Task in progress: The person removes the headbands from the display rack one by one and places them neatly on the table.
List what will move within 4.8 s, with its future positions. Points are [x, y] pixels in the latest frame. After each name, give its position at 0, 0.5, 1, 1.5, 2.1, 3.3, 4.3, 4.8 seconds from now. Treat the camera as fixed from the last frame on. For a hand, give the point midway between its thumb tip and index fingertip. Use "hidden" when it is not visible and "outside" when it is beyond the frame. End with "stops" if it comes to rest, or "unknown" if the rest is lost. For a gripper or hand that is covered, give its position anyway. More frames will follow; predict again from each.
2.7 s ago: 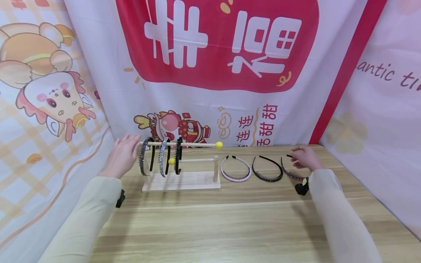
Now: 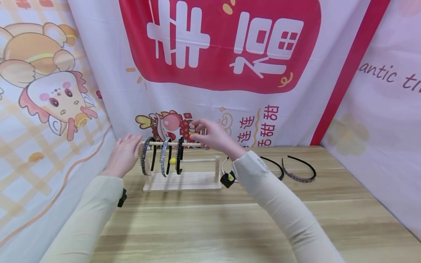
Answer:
black toothed headband: [180, 155] [180, 155] [180, 155] [181, 156] [185, 152] [211, 143] [238, 144] [243, 157]
right hand: [187, 131] [178, 138] [170, 144] [172, 145] [176, 139] [208, 129] [239, 133] [244, 147]

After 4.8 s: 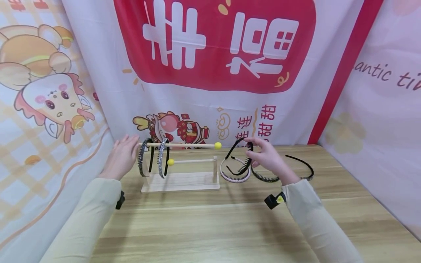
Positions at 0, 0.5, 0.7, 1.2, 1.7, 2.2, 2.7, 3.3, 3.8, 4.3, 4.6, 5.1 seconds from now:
black toothed headband: [240, 157] [241, 175] [241, 180] [243, 187] [242, 202] [241, 205] [243, 205] [227, 214] stops
right hand: [241, 146] [240, 163] [240, 169] [248, 183] [252, 207] [249, 217] [250, 219] [241, 194] [224, 169] [205, 146] [195, 138] [178, 135]

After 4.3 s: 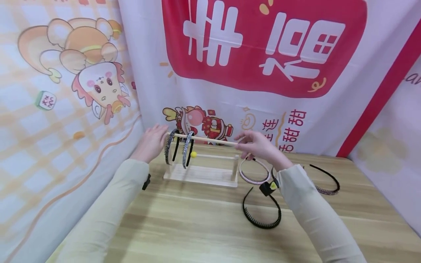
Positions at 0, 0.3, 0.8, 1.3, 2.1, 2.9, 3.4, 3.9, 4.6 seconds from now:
silver rhinestone headband: [187, 150] [187, 150] [187, 150] [187, 150] [187, 149] [195, 151] [200, 144] [215, 136] [249, 137]
right hand: [231, 144] [223, 136] [207, 131] [191, 134] [180, 136] [190, 138] [198, 133] [219, 125] [255, 127]

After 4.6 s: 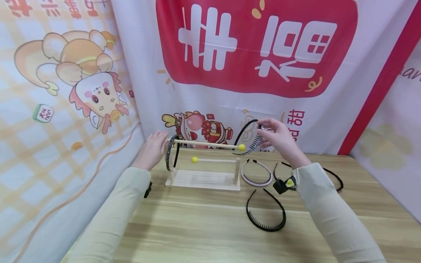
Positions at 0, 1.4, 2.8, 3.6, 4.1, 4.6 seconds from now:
silver rhinestone headband: [249, 138] [294, 160] [313, 193] [311, 209] [310, 214] [309, 217]
right hand: [253, 127] [299, 149] [315, 183] [323, 214] [313, 225] [308, 229]

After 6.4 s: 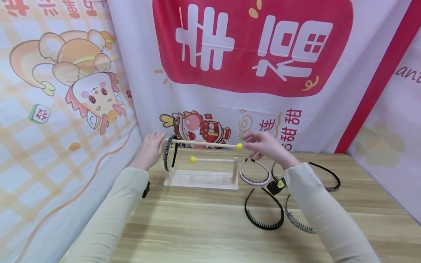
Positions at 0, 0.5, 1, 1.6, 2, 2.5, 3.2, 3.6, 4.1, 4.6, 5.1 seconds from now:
dark gray rhinestone headband: [169, 153] [169, 153] [169, 153] [169, 153] [169, 153] [169, 153] [169, 153] [172, 153] [180, 152] [190, 149] [204, 142]
right hand: [239, 143] [225, 135] [200, 132] [181, 134] [174, 136] [168, 139] [165, 141] [167, 141] [176, 139] [190, 135] [205, 129]

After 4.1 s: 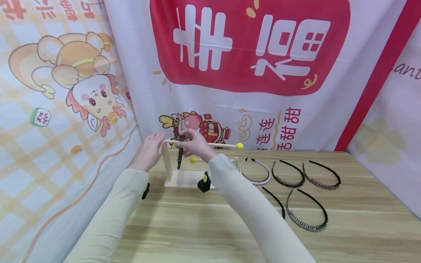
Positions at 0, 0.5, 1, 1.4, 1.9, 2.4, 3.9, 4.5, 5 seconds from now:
dark gray rhinestone headband: [180, 152] [189, 149] [203, 142] [214, 139] [229, 137] [242, 139] [289, 148] [302, 152] [319, 159]
right hand: [175, 139] [190, 135] [205, 129] [216, 126] [232, 125] [246, 127] [295, 136] [309, 140] [325, 148]

